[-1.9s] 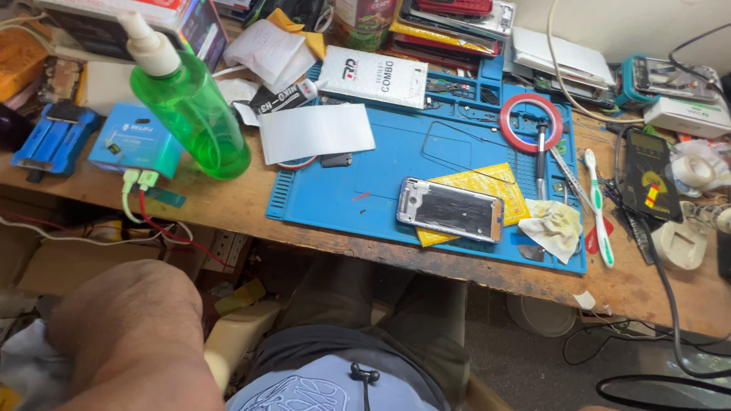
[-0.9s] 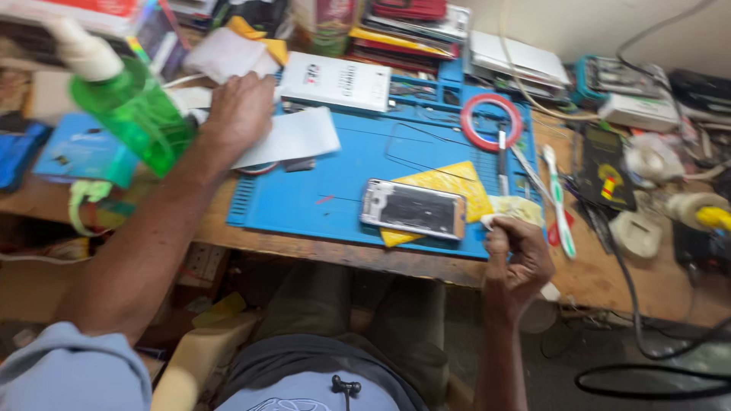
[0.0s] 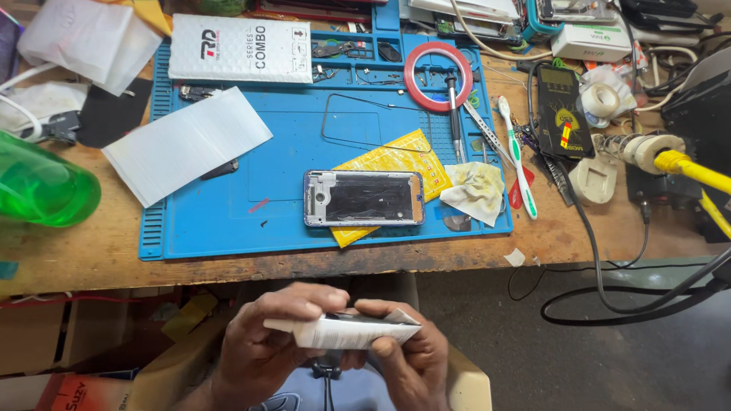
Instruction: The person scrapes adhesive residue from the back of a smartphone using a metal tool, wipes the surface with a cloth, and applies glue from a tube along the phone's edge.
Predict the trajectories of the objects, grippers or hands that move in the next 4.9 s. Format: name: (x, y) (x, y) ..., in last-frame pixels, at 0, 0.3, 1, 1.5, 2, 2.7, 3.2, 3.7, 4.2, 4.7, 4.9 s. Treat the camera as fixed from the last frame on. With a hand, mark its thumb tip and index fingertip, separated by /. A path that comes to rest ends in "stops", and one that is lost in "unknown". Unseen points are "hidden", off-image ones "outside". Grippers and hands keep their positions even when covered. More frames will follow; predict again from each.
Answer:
white and black glue tube: (354, 331) (363, 320) (417, 265) (358, 183) (348, 185) (349, 184) (346, 185) stops
small white glue cap with pin: (279, 325) (294, 320) (259, 239) (204, 195) stops
left hand: (317, 347)/(315, 310) (296, 328)/(288, 307) (251, 231)/(247, 239) (304, 242)/(281, 142) (310, 238)/(284, 138) stops
right hand: (381, 338)/(367, 298) (392, 328)/(372, 306) (443, 280)/(434, 254) (369, 176)/(373, 170) (360, 180)/(363, 172) (362, 178)/(364, 172) (359, 177)/(363, 172) (358, 179)/(363, 172) stops

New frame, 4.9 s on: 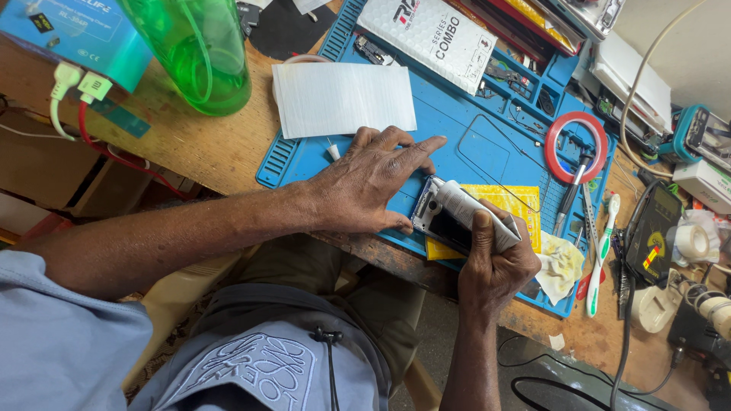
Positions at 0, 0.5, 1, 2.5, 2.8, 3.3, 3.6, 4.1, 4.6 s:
white and black glue tube: (476, 213) (470, 215) (465, 222) (458, 222) (455, 223) (450, 231) (446, 235) (446, 243) (447, 249)
left hand: (408, 237)/(439, 140) (410, 234)/(439, 138) (407, 232)/(439, 137) (405, 229)/(437, 136) (406, 228)/(438, 134) (407, 225)/(435, 133) (407, 228)/(435, 134) (403, 228)/(437, 138) (395, 212)/(439, 140)
right hand: (480, 212)/(483, 206) (474, 216)/(479, 206) (466, 223)/(475, 214) (462, 220)/(471, 212) (460, 222)/(466, 215) (455, 230)/(462, 221) (451, 234)/(458, 226) (450, 240)/(458, 235) (453, 249)/(461, 243)

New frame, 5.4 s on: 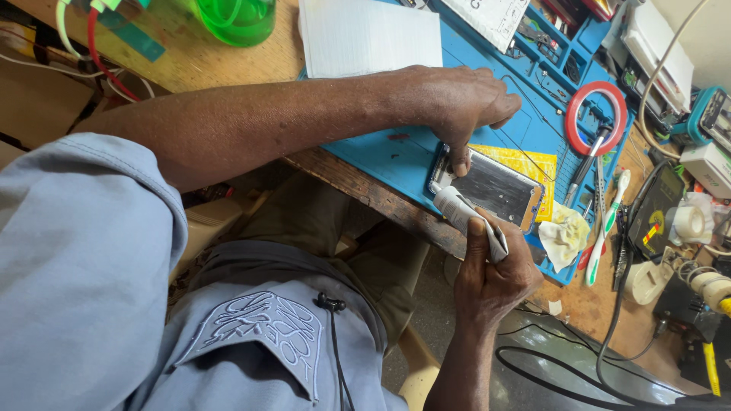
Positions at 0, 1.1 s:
white and black glue tube: (469, 220) (495, 228)
left hand: (456, 181)/(490, 128) (452, 179)/(514, 140)
right hand: (476, 217)/(481, 214) (505, 219)/(505, 224)

